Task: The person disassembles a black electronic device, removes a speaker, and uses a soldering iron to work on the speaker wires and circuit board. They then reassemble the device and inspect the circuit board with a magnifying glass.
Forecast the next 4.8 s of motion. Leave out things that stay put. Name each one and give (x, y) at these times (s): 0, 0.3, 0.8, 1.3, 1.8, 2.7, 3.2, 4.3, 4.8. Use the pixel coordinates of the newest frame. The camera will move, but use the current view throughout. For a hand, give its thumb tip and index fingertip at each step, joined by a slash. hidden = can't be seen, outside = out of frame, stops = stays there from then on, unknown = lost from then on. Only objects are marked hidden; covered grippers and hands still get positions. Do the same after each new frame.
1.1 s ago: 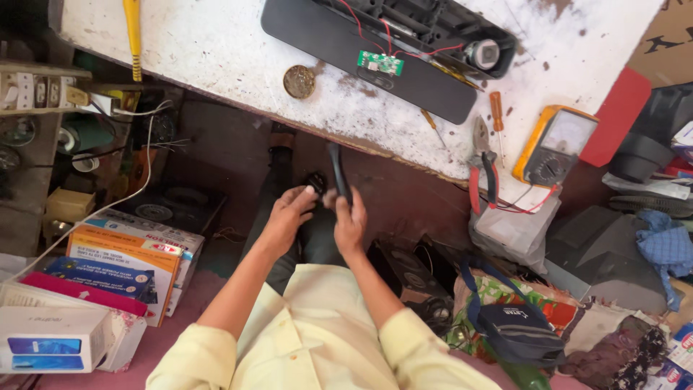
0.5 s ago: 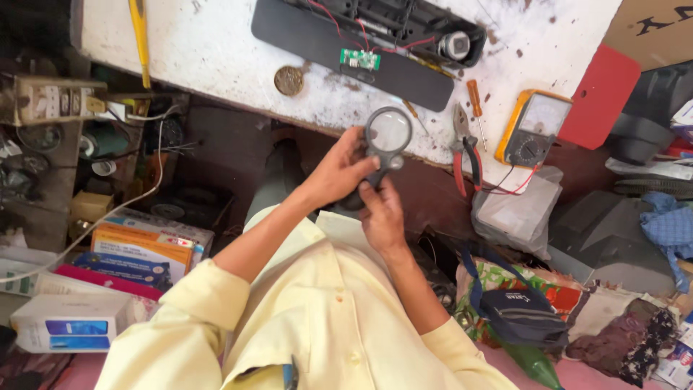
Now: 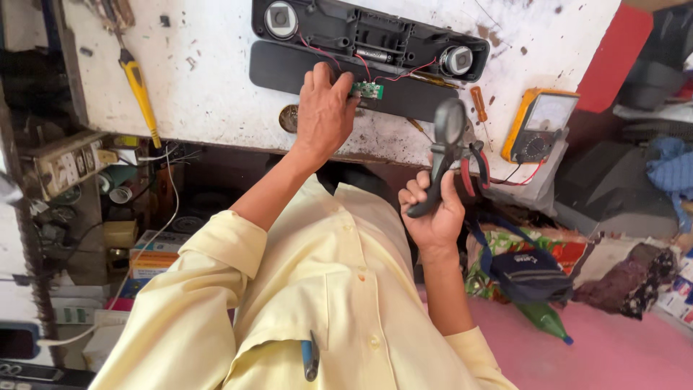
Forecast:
black magnifying glass: (443, 152) (437, 170) (431, 126) (444, 118) (446, 123) (448, 123) stops
small green circuit board: (364, 90) (360, 103) (392, 87) (405, 88) (408, 86) stops
left hand: (355, 103)/(351, 76) (354, 108)/(347, 90) (380, 100)/(385, 87) (395, 99)/(399, 89) (398, 97)/(402, 87) stops
right hand: (452, 172)/(431, 167) (419, 180)/(418, 172) (417, 154)/(437, 134) (429, 150)/(451, 132) (435, 154)/(454, 138) (441, 153)/(456, 138) stops

